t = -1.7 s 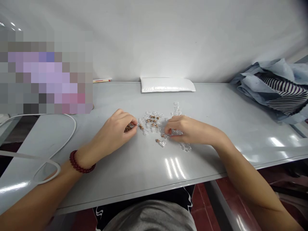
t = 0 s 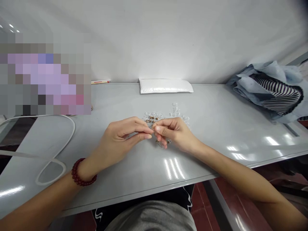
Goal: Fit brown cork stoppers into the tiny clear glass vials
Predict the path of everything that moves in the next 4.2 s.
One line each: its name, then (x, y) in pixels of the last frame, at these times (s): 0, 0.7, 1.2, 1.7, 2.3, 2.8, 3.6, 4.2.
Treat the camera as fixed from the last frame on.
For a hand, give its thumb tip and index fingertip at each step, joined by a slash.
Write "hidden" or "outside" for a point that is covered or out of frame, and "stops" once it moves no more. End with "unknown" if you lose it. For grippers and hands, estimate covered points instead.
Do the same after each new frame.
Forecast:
tiny corked glass vial: (160, 143) (160, 143) (160, 143) (163, 129) (170, 129) stops
tiny clear glass vial: hidden hidden hidden hidden (174, 106) (176, 102) (154, 127) (153, 127)
brown cork stopper: hidden hidden hidden hidden (131, 127) (140, 125) (152, 133) (152, 133)
left hand: (149, 133)/(153, 135) (142, 123)/(143, 128) (139, 119)/(138, 126) (131, 123)/(132, 125) (131, 127)/(130, 131) (138, 126)/(139, 128) (151, 135)/(150, 138) (150, 130)/(146, 136)
right hand: (152, 128)/(156, 138) (152, 137)/(154, 137) (185, 182)/(182, 180) (163, 134)/(157, 130) (175, 107)/(173, 105) (176, 103)/(175, 102) (154, 126)/(151, 127) (154, 127)/(150, 128)

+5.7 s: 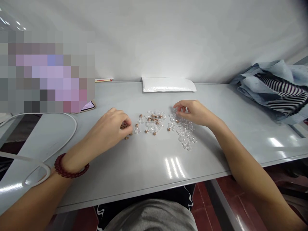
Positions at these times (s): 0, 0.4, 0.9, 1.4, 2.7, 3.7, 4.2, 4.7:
tiny clear glass vial: (175, 109) (161, 115) (157, 123) (157, 125) hidden hidden hidden hidden
brown cork stopper: (130, 127) (147, 120) (153, 123) (155, 126) hidden hidden hidden hidden
tiny clear glass vial: hidden hidden hidden hidden (175, 113) (170, 113) (153, 130) (155, 128)
brown cork stopper: hidden hidden hidden hidden (128, 126) (132, 125) (151, 128) (153, 128)
left hand: (130, 126)/(127, 132) (145, 122)/(147, 123) (150, 126)/(153, 125) (152, 128)/(156, 127) (127, 124)/(128, 131) (130, 126)/(132, 131) (150, 128)/(152, 130) (149, 127)/(154, 131)
right hand: (178, 112)/(173, 109) (164, 116)/(158, 113) (157, 123)/(155, 131) (156, 128)/(154, 136) (177, 113)/(174, 115) (171, 115)/(168, 116) (153, 134)/(150, 135) (154, 130)/(151, 135)

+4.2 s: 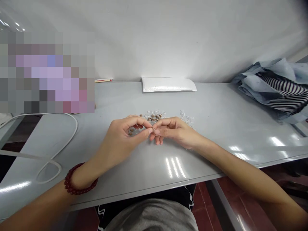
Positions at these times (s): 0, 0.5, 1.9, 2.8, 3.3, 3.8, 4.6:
tiny clear glass vial: hidden hidden (180, 112) (175, 108) (164, 128) (158, 134) (160, 127)
brown cork stopper: hidden hidden (124, 126) (138, 120) (153, 130) (156, 133) (159, 125)
left hand: (151, 128)/(153, 131) (150, 127)/(155, 131) (122, 123)/(122, 130) (137, 121)/(137, 124) (149, 130)/(152, 133) (154, 132)/(157, 134) (148, 129)/(160, 127)
right hand: (154, 134)/(151, 135) (154, 130)/(151, 135) (183, 113)/(177, 114) (177, 110)/(177, 110) (164, 131)/(163, 129) (155, 140)/(152, 140) (156, 128)/(153, 132)

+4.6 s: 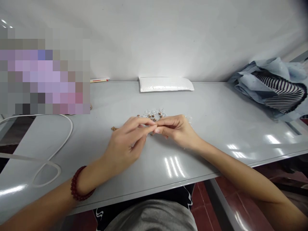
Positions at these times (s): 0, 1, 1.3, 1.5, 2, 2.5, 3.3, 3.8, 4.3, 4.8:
tiny clear glass vial: hidden hidden hidden (173, 125) (173, 120) (168, 119) (153, 131) (154, 123) hidden hidden
brown cork stopper: hidden (129, 131) (131, 124) (138, 127) (144, 126) (144, 126) (152, 128) (153, 121) hidden hidden
left hand: (144, 130)/(157, 127) (131, 129)/(127, 136) (132, 125)/(130, 131) (138, 129)/(137, 132) (141, 127)/(145, 129) (145, 128)/(146, 126) (148, 129)/(155, 125) (140, 125)/(145, 117) (119, 128)/(122, 127) (125, 128)/(126, 135)
right hand: (153, 129)/(150, 132) (176, 122)/(171, 125) (179, 130)/(174, 130) (177, 127)/(173, 131) (180, 121)/(170, 125) (172, 121)/(166, 122) (153, 134)/(149, 135) (158, 124)/(154, 123) (174, 118)/(174, 121) (183, 130)/(180, 131)

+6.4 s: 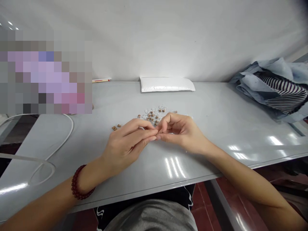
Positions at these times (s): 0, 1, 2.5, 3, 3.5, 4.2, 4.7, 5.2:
tiny clear glass vial: hidden hidden (173, 104) (180, 107) (157, 130) (156, 138) (171, 107) hidden
brown cork stopper: hidden (122, 128) (130, 123) (133, 124) (152, 132) (155, 140) hidden hidden
left hand: (152, 134)/(159, 136) (121, 126)/(122, 131) (130, 123)/(128, 127) (132, 124)/(131, 129) (150, 132)/(147, 133) (158, 139)/(150, 145) (122, 114)/(123, 115) (131, 135)/(129, 135)
right hand: (157, 137)/(165, 133) (176, 111)/(174, 112) (175, 105)/(171, 106) (182, 109)/(181, 111) (161, 131)/(158, 131) (163, 139)/(153, 147) (175, 107)/(169, 107) (193, 110)/(191, 112)

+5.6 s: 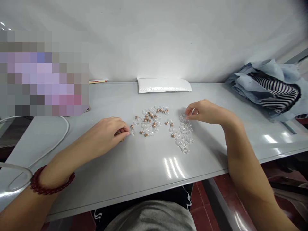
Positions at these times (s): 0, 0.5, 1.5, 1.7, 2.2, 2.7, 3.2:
tiny clear glass vial: (187, 116) (163, 123) (154, 125) (154, 125) (164, 113) hidden hidden
brown cork stopper: (129, 132) (142, 126) (152, 126) (153, 126) (162, 112) hidden hidden
brown cork stopper: hidden hidden hidden hidden hidden (125, 134) (131, 126)
left hand: (127, 132)/(127, 137) (139, 127)/(140, 129) (149, 132)/(155, 127) (150, 134)/(158, 124) (124, 129)/(125, 132) (125, 134)/(123, 140) (130, 126)/(128, 131)
right hand: (187, 117)/(186, 118) (166, 127)/(163, 124) (156, 128)/(154, 126) (156, 128)/(154, 125) (165, 113)/(164, 113) (182, 120)/(181, 119) (183, 119)/(184, 120)

